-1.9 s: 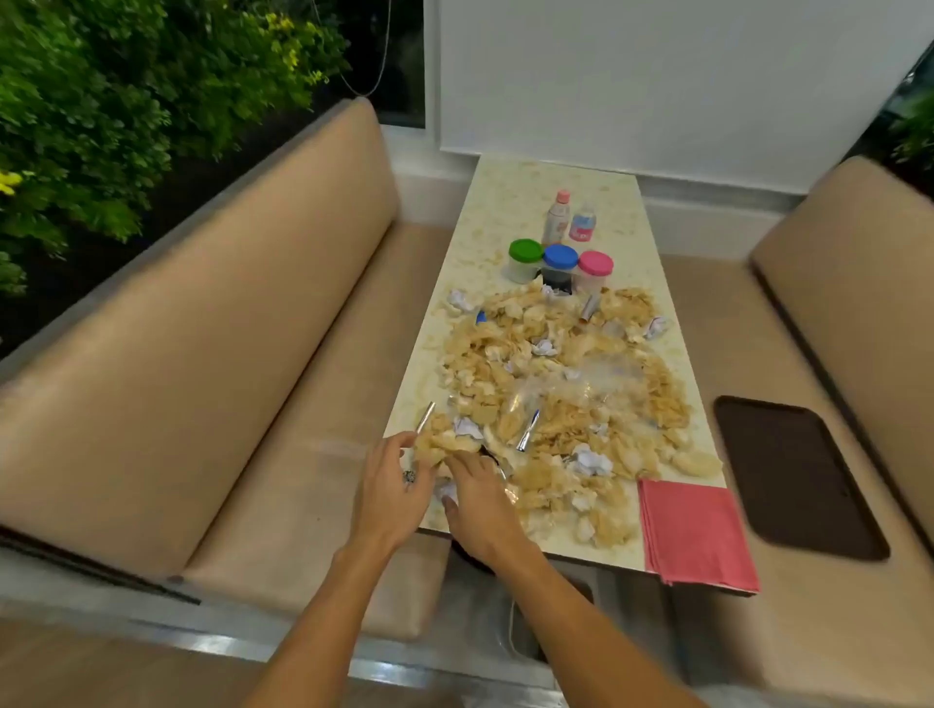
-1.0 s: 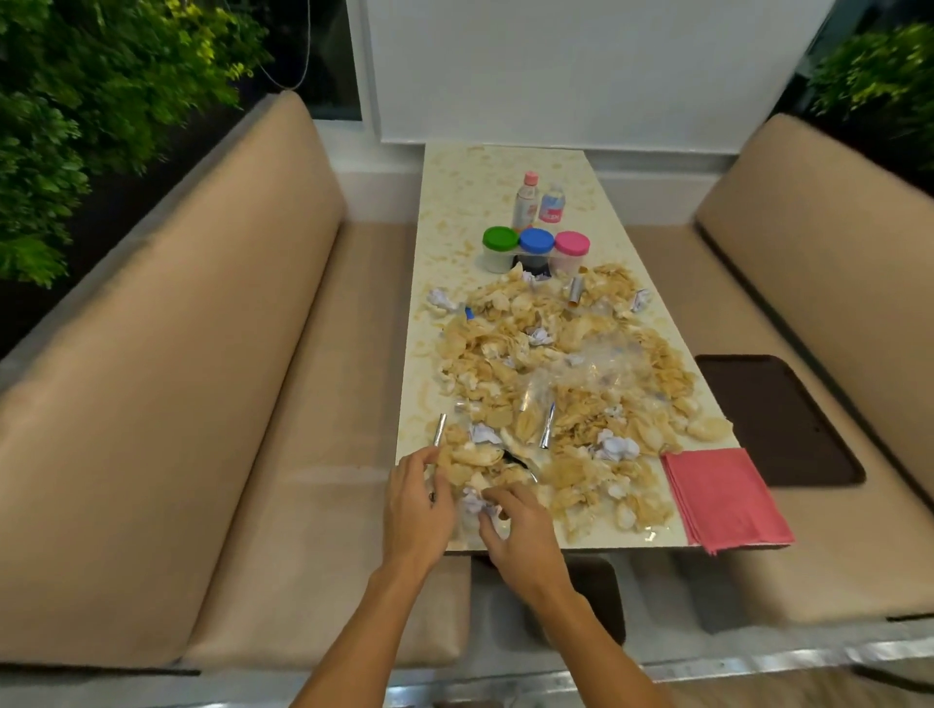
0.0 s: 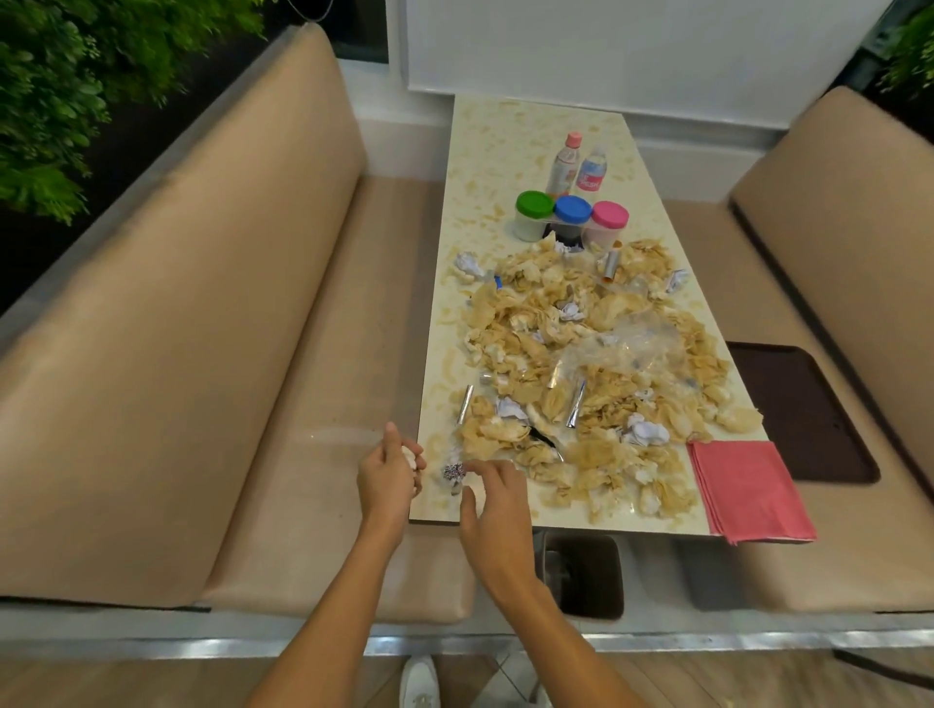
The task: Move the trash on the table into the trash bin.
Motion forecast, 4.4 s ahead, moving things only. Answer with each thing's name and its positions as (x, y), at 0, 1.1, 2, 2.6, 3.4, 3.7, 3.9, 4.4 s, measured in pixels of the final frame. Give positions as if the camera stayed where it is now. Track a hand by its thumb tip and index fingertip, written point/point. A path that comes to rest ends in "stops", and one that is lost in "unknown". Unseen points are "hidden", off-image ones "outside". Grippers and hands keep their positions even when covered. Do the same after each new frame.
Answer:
wad of stained tissues and paper: (413, 458) (434, 488) (431, 487) (446, 477) (454, 477) (454, 480) (452, 478) (451, 472)
left hand: (389, 425)/(419, 457) (436, 464)/(441, 470) (432, 461)/(438, 465) (449, 451)/(450, 452) (454, 450)/(459, 444) (445, 445)/(449, 457) (449, 443)/(451, 452) (445, 438)/(447, 444)
right hand: (469, 490)/(463, 464) (468, 503)/(445, 485) (480, 489)/(477, 479) (480, 501)/(451, 470) (473, 474)/(458, 449) (478, 513)/(460, 467) (494, 500)/(476, 457) (475, 463)/(482, 440)

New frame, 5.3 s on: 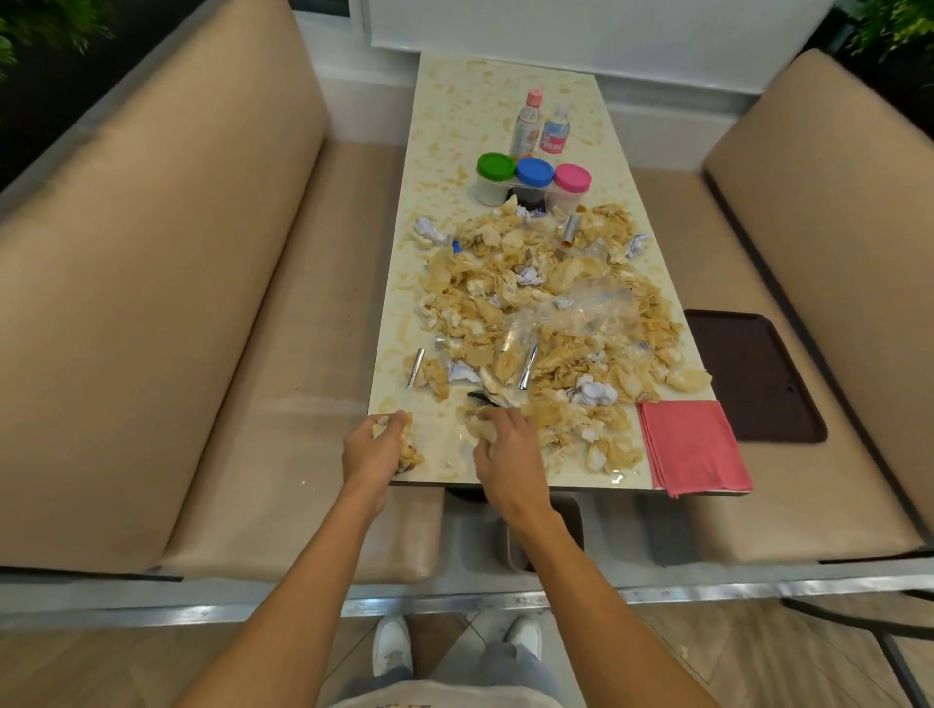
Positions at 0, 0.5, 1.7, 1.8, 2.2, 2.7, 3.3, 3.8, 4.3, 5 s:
wad of stained tissues and paper: (404, 445) (407, 444) (513, 458) (539, 474) (623, 558) (606, 557) (548, 530) (557, 535) (576, 532) hidden
clump of brown-stained tissues: (485, 425) (481, 423) (606, 453) (626, 470) (686, 544) (656, 551) (571, 523) (566, 540) hidden hidden
left hand: (402, 413)/(404, 422) (405, 411)/(407, 420) (528, 422)/(523, 429) (556, 434)/(551, 442) (621, 522)/(625, 527) (602, 529)/(606, 535) (544, 507)/(543, 513) (563, 515)/(543, 510) (569, 531)/(567, 527) (612, 501)/(610, 491)
right hand: (489, 443)/(483, 415) (490, 439)/(483, 407) (589, 447)/(598, 427) (610, 466)/(616, 443) (677, 545)/(673, 523) (651, 558)/(650, 538) (572, 532)/(570, 519) (591, 546)/(583, 529) (606, 548)/(594, 530) (659, 517)/(639, 498)

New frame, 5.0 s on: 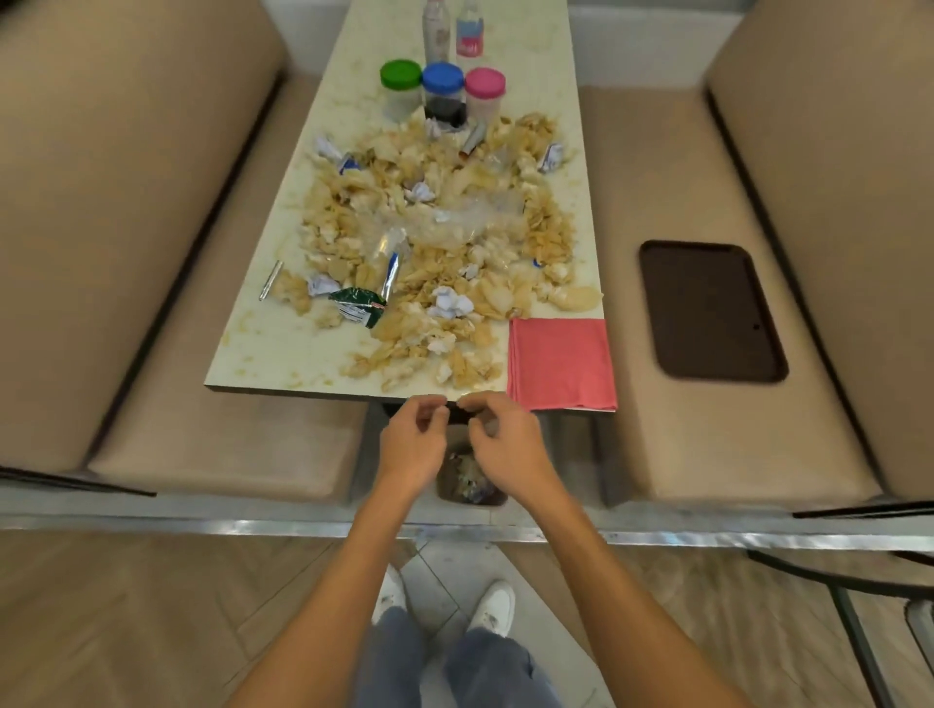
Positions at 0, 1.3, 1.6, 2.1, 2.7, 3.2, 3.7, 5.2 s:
handful of soggy brown tissues: (397, 363) (421, 356) (384, 365) (349, 372) (358, 374) (342, 382) (337, 385) (352, 374)
left hand: (439, 408)/(444, 400) (404, 329)/(423, 334) (362, 345)/(384, 344) (325, 351)/(341, 347) (340, 351)/(353, 352) (324, 342)/(338, 355) (311, 344)/(324, 358) (333, 336)/(345, 349)
right hand: (479, 423)/(461, 404) (420, 354)/(424, 337) (389, 383)/(371, 351) (398, 381)/(388, 357) (376, 368)/(381, 357) (348, 375)/(322, 360) (360, 379)/(351, 365) (437, 356)/(429, 330)

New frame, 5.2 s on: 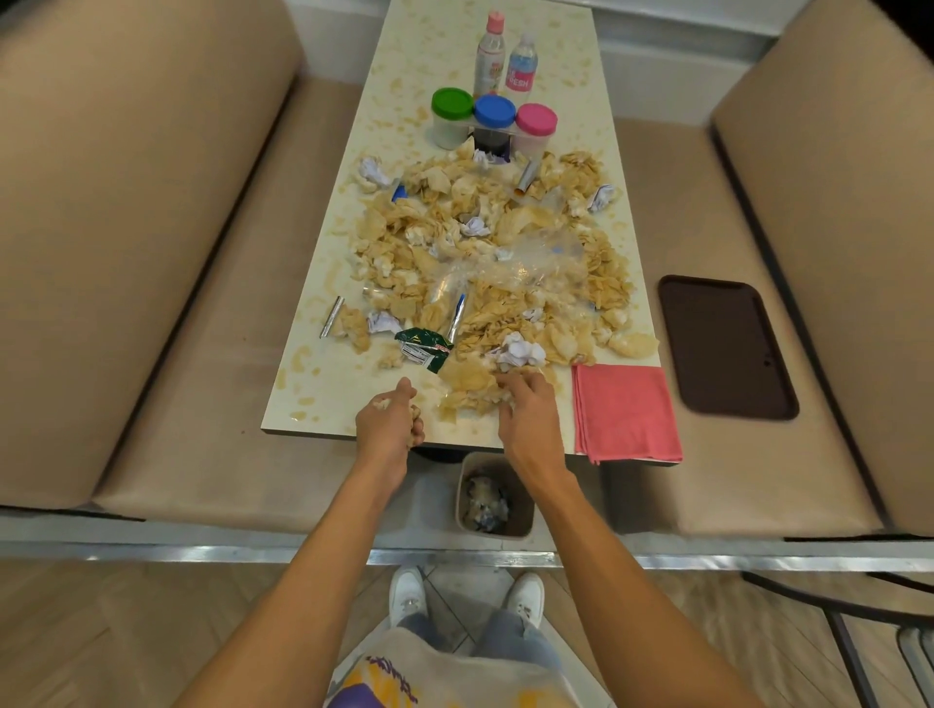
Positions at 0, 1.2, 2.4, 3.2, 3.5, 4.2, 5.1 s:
handful of soggy brown tissues: (413, 418) (405, 424) (507, 510) (477, 480) (488, 480) (515, 491) hidden
bunch of yellow-brown tissues: (479, 385) (474, 396) (593, 506) (509, 486) (516, 488) (516, 488) hidden
left hand: (405, 382)/(416, 396) (397, 389)/(409, 403) (526, 493)/(527, 507) (488, 464)/(480, 472) (504, 466)/(489, 471) (499, 513)/(508, 504) (509, 370)/(521, 367)
right hand: (510, 405)/(499, 377) (484, 424)/(470, 403) (553, 510)/(555, 497) (499, 498)/(502, 477) (525, 500)/(523, 489) (539, 512)/(528, 500) (547, 389)/(537, 373)

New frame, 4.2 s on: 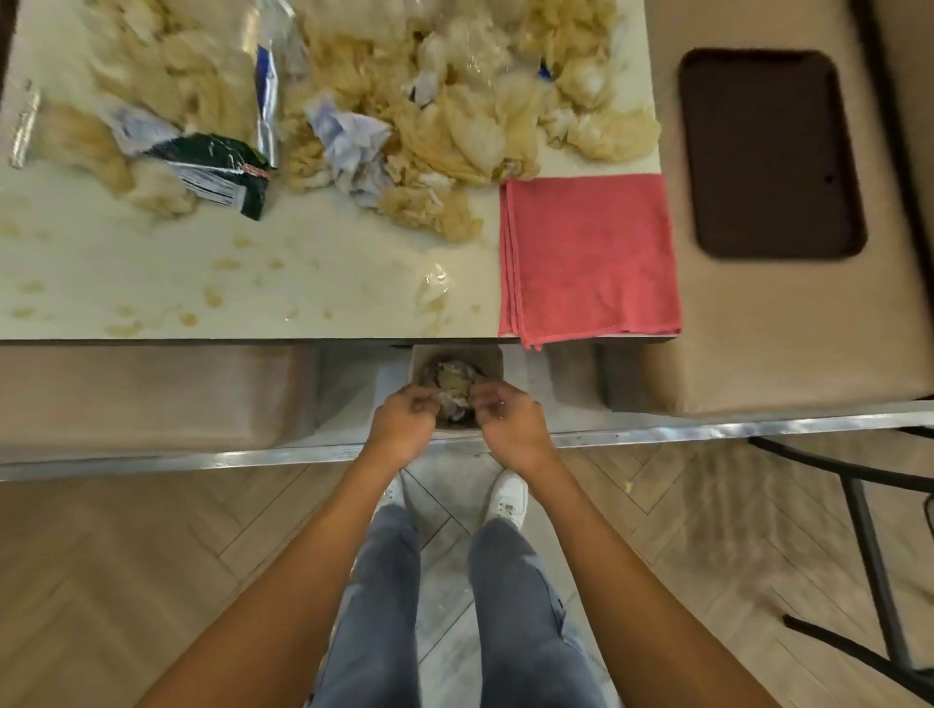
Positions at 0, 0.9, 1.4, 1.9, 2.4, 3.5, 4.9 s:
small brown-stained tissue: (430, 207) (430, 207) (381, 221) (307, 233) (284, 229) hidden hidden
crumpled white paper ball: (350, 147) (350, 147) (350, 147) (350, 147) (354, 162) (282, 258) (129, 223)
left hand: (431, 415)/(443, 403) (332, 185)/(351, 177) (320, 175)/(344, 174) (243, 189)/(288, 197) (220, 180)/(259, 178) (214, 185)/(259, 238) (121, 210)/(100, 229)
right hand: (483, 411)/(470, 396) (426, 224)/(411, 194) (380, 231)/(366, 211) (301, 246)/(246, 192) (339, 191)/(317, 112) (364, 209)/(319, 170) (172, 284)/(76, 230)

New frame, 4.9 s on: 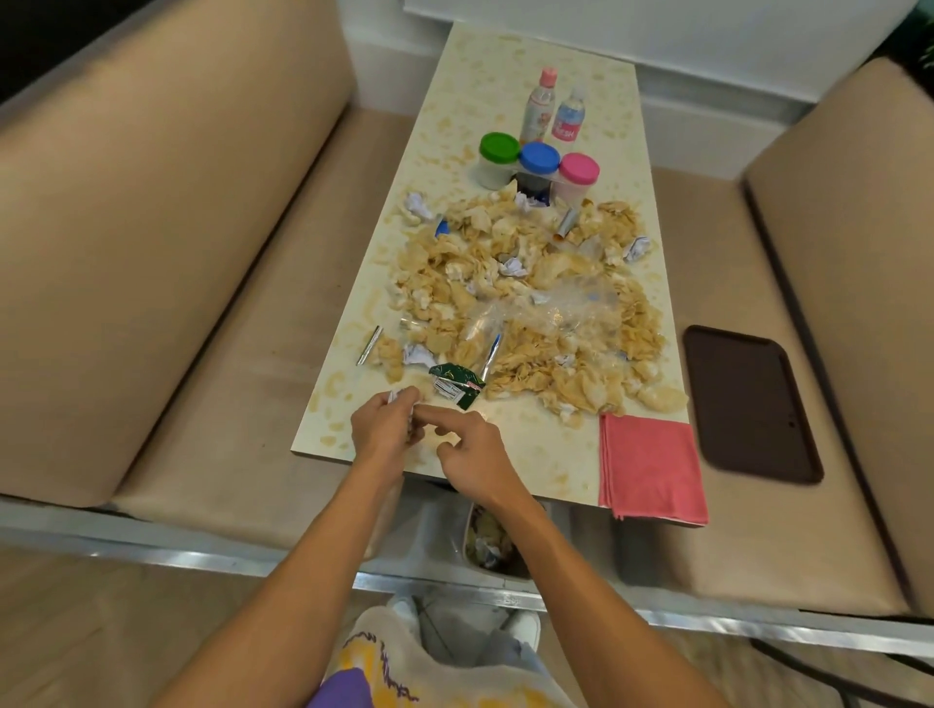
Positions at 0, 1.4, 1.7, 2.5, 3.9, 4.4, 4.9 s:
crumpled white paper ball: (401, 401) (378, 405) (375, 405) (377, 407) (378, 415) (446, 427) (518, 461)
green snack wrapper: (457, 384) (462, 352) (446, 379) (460, 373) (452, 414) (556, 420) (631, 466)
silver and blue foil wrapper: (492, 355) (492, 355) (492, 355) (492, 355) (486, 370) (501, 396) (497, 400)
left hand: (420, 402)/(412, 411) (400, 401)/(396, 404) (396, 400)/(392, 403) (400, 406)/(396, 406) (400, 411)/(396, 413) (469, 427)/(464, 426) (544, 460)/(538, 461)
right hand: (453, 450)/(416, 415) (479, 378)/(466, 338) (469, 398)/(450, 367) (466, 392)/(464, 358) (445, 427)/(448, 401) (528, 413)/(537, 397) (603, 461)/(605, 446)

